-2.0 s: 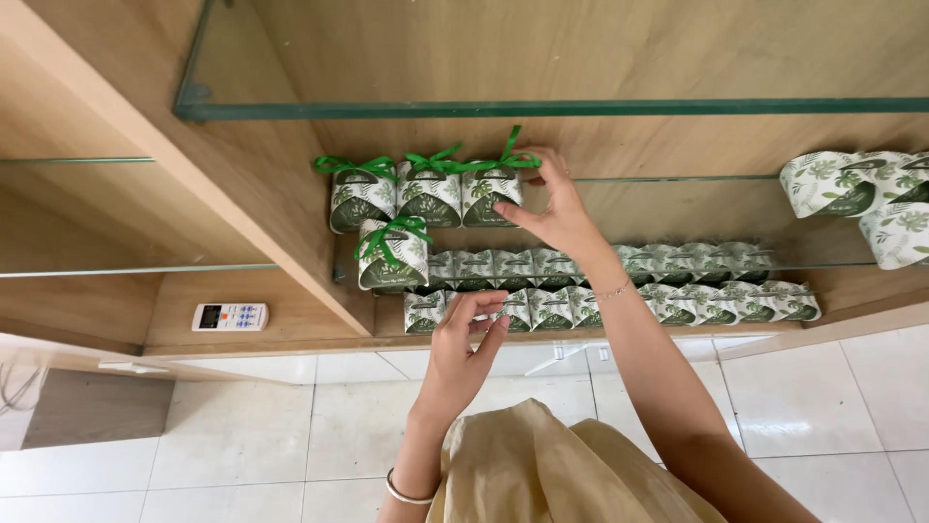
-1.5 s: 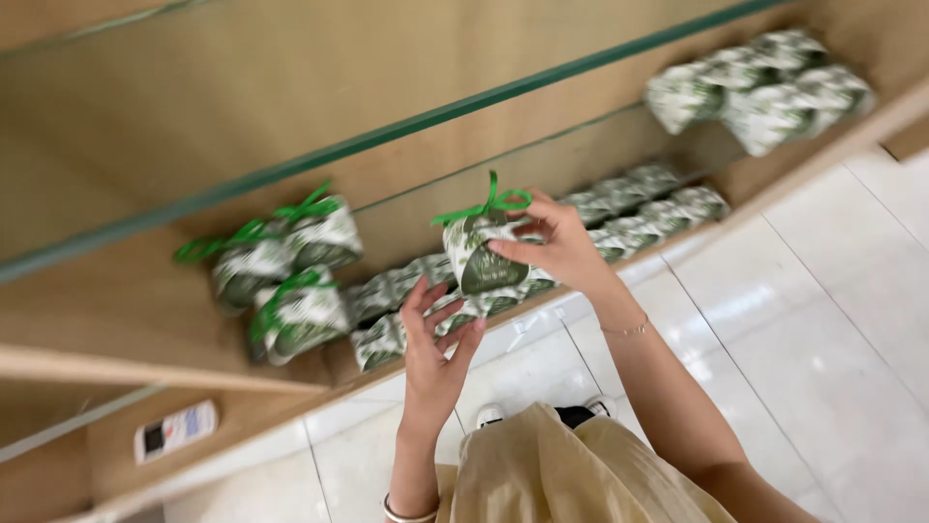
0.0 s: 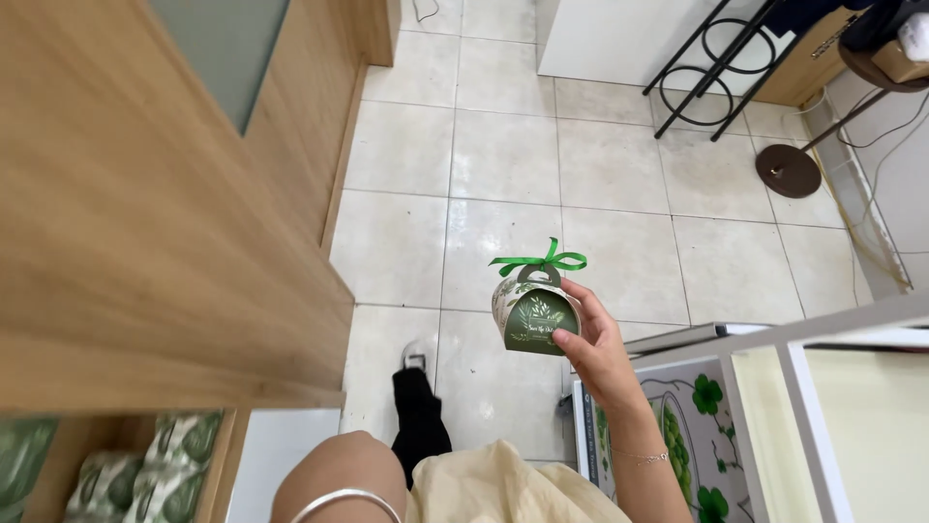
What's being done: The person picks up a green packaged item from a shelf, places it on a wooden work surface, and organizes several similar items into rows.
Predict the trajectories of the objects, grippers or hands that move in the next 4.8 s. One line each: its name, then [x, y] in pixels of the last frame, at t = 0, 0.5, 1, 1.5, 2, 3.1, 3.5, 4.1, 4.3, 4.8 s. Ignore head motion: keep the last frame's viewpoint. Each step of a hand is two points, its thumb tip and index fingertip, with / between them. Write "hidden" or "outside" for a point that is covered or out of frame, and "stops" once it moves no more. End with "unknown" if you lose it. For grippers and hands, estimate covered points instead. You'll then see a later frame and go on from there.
green gift box with ribbon: [536, 312] [511, 85] outside outside outside outside outside outside outside outside
left hand: [440, 513]/[323, 391] [336, 88]/[313, 57] outside outside outside outside outside outside outside outside
right hand: [554, 333]/[555, 280] [518, 94]/[530, 63] outside outside outside outside outside outside outside outside

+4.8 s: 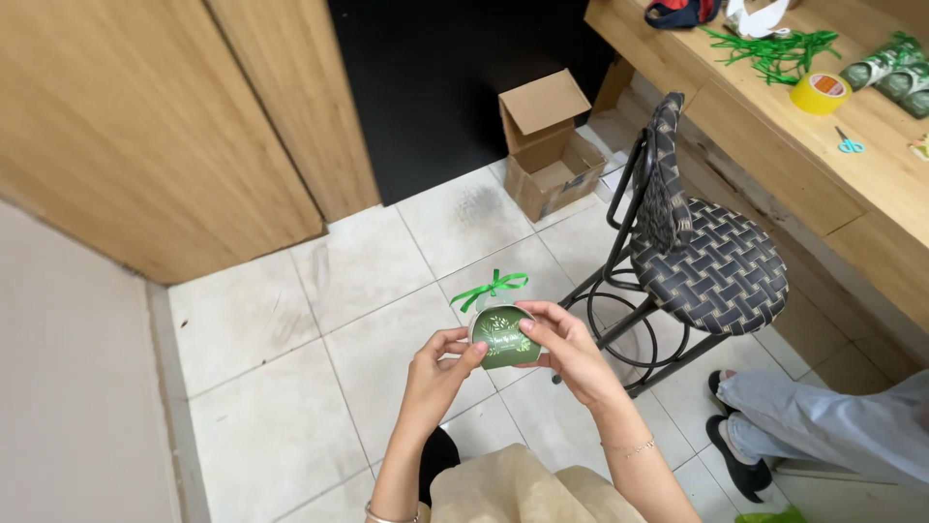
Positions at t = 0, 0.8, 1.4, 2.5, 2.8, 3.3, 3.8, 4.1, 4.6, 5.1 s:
green gift box with ribbon: [504, 333] [498, 52] [597, 3] [778, 22] outside [874, 1] outside [916, 54] [904, 59] [908, 52]
left hand: [482, 345]/[470, 332] [487, 99]/[489, 109] [574, 50]/[571, 60] [744, 49]/[767, 48] [774, 35]/[797, 35] [825, 43]/[845, 38] [852, 48]/[855, 41] [819, 50]/[815, 48] stops
right hand: [528, 321]/[517, 308] [523, 102]/[524, 105] [607, 51]/[605, 58] [757, 76]/[769, 84] [799, 35]/[815, 41] [856, 42]/[861, 42] [912, 76]/[924, 74] [891, 91]/[908, 88] [879, 94]/[897, 90] [885, 87]/[904, 81]

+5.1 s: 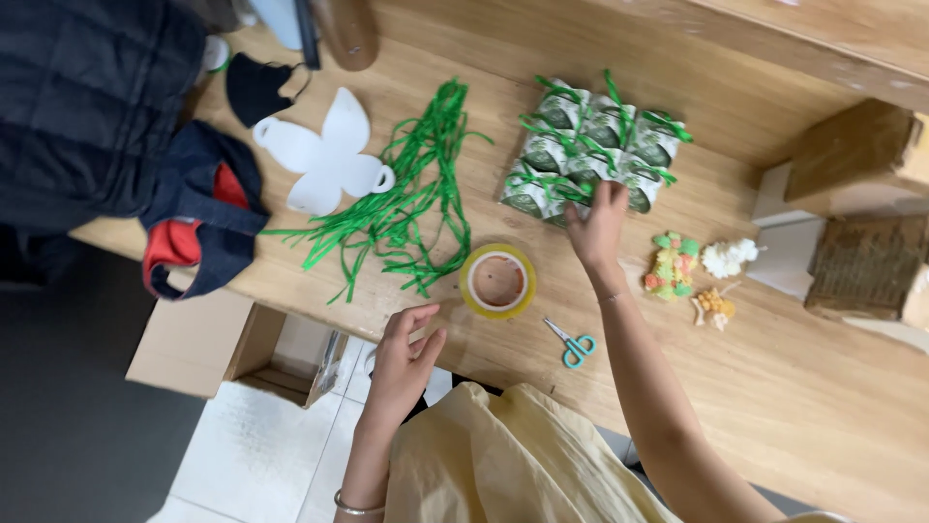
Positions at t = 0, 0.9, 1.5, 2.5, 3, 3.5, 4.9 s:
green gift box with ribbon: [569, 200] [489, 321] hidden hidden hidden hidden hidden
left hand: [442, 332]/[435, 307] [196, 479]/[175, 457] outside outside outside outside outside
right hand: [569, 204]/[587, 185] [285, 382]/[267, 355] outside outside outside outside outside

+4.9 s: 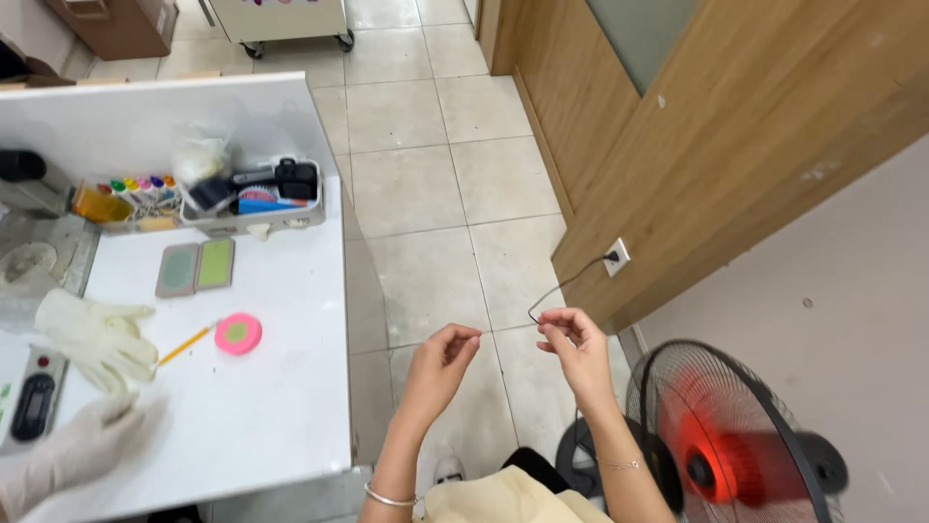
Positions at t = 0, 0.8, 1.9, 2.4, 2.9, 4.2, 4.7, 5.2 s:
left hand: [476, 340]/[476, 338] [477, 103]/[477, 107] outside outside outside outside outside outside
right hand: [548, 328]/[544, 319] [529, 99]/[526, 99] outside outside outside outside outside outside

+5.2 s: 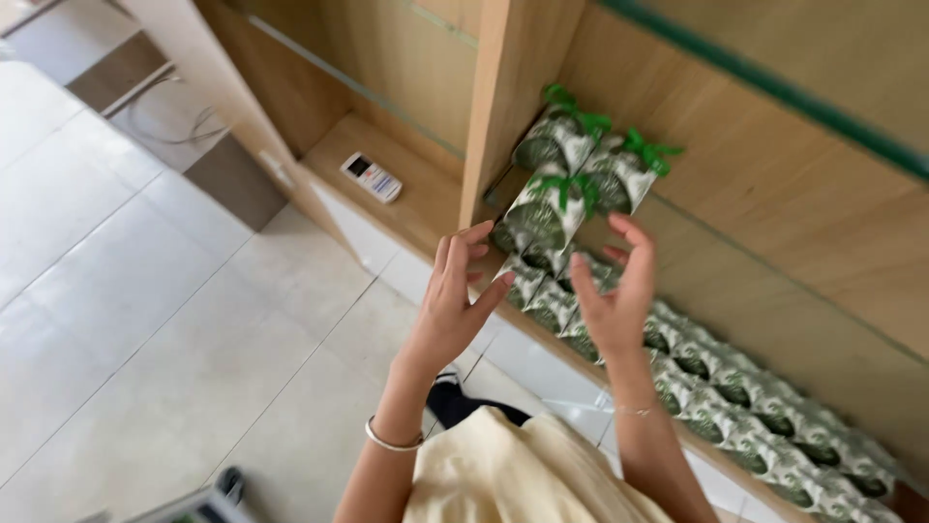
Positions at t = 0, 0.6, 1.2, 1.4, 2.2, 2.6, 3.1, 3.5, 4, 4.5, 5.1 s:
green gift box with ribbon: [540, 215] [558, 207] [516, 280] [512, 326] outside outside outside outside outside outside outside
left hand: [512, 278]/[489, 225] [531, 222]/[530, 179] [470, 287]/[496, 239] [467, 321]/[502, 277] outside outside outside outside outside outside outside
right hand: [578, 256]/[613, 220] [568, 205]/[591, 181] [571, 293]/[553, 268] [564, 348]/[556, 319] outside outside outside outside outside outside outside

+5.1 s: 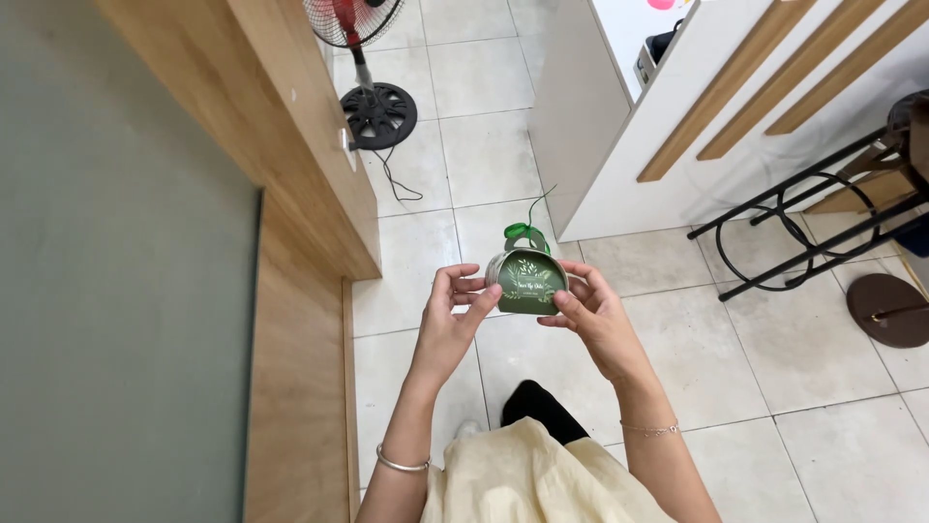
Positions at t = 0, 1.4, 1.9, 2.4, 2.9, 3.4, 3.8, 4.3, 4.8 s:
green gift box with ribbon: [527, 279] outside outside outside outside outside outside outside outside
left hand: [497, 290]/[476, 269] outside outside outside outside outside outside outside outside
right hand: [555, 289]/[554, 262] outside outside outside outside outside outside outside outside

